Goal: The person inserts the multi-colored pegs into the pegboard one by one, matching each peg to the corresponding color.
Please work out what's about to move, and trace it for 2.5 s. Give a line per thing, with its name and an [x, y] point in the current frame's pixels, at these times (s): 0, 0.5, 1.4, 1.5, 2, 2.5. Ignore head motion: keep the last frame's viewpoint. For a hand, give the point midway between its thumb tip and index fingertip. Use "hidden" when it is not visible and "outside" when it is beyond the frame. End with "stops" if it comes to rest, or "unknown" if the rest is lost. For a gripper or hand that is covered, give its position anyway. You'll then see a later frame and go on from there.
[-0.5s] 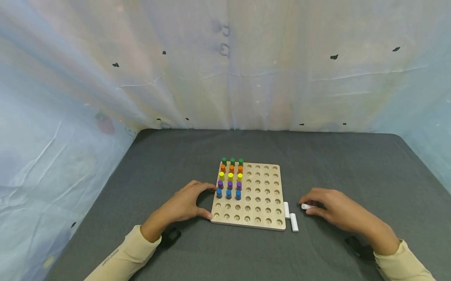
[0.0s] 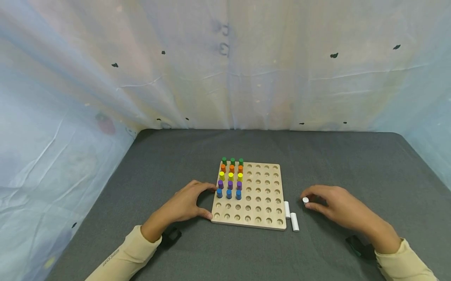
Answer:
white cylindrical peg: [306, 201] [295, 196] [233, 200] [229, 200] [217, 201] [217, 202]
right hand: [300, 204] [290, 199] [228, 202] [224, 201] [213, 203] [213, 204]

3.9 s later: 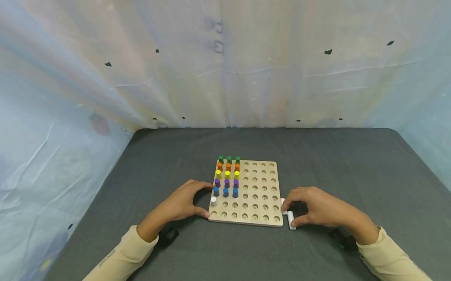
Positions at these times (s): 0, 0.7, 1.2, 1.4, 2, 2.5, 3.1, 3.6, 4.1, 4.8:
white cylindrical peg: [291, 219] [292, 202] [295, 202] [295, 201] [295, 198] [294, 192] [270, 188] [237, 196] [227, 199] [225, 202]
right hand: [284, 220] [283, 209] [290, 206] [290, 205] [287, 200] [289, 193] [266, 190] [232, 198] [222, 201] [221, 204]

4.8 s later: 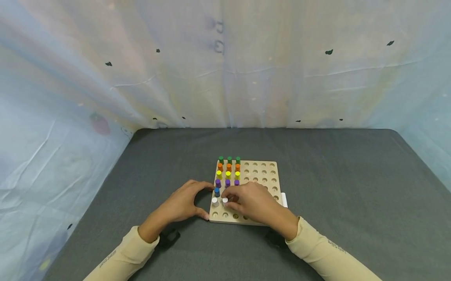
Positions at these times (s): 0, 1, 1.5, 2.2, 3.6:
white cylindrical peg: [284, 200] [284, 198] [286, 194] [287, 192] [238, 201]
right hand: [221, 204] [278, 202] [283, 190] [282, 193] [234, 202]

